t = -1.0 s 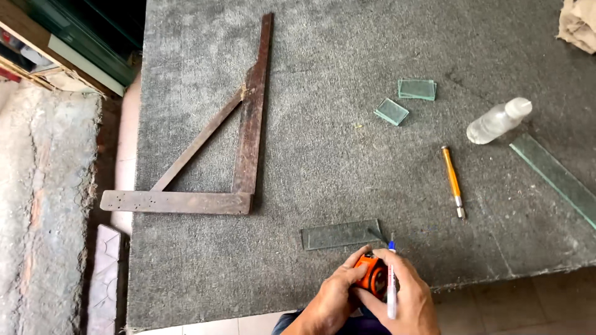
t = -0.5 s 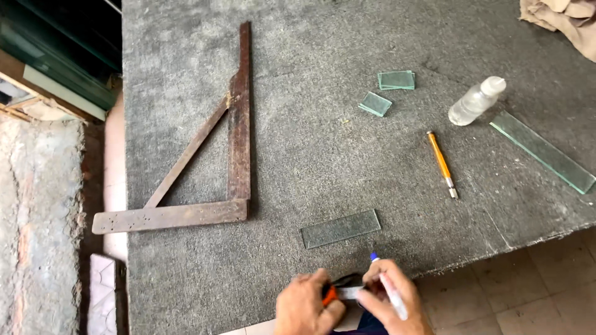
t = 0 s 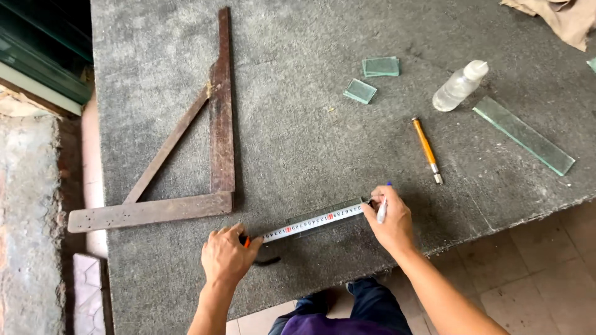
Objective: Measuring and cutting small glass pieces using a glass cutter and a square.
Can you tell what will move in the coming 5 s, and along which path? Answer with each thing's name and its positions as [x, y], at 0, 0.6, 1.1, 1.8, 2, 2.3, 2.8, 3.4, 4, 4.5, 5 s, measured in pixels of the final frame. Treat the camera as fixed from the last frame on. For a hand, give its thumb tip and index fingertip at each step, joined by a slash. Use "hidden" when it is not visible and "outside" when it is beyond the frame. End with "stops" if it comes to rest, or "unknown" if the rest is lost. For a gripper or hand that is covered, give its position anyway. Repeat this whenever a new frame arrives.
orange and black tape measure: [300, 227] [308, 225] [315, 221] stops
white marker pen with blue tip: [384, 204] [377, 205] [377, 206] [373, 209] [378, 208] [379, 244] [357, 252] [353, 246] stops
left hand: [261, 240]/[244, 232] [274, 238]/[257, 236] [282, 237]/[270, 233] [282, 234]/[282, 233] stops
right hand: [365, 207]/[374, 197] [356, 208]/[367, 195] [354, 207]/[367, 195] [349, 212]/[362, 200] [358, 206]/[365, 200] [371, 237]/[365, 216] [336, 241]/[335, 236] [335, 236]/[336, 233] stops

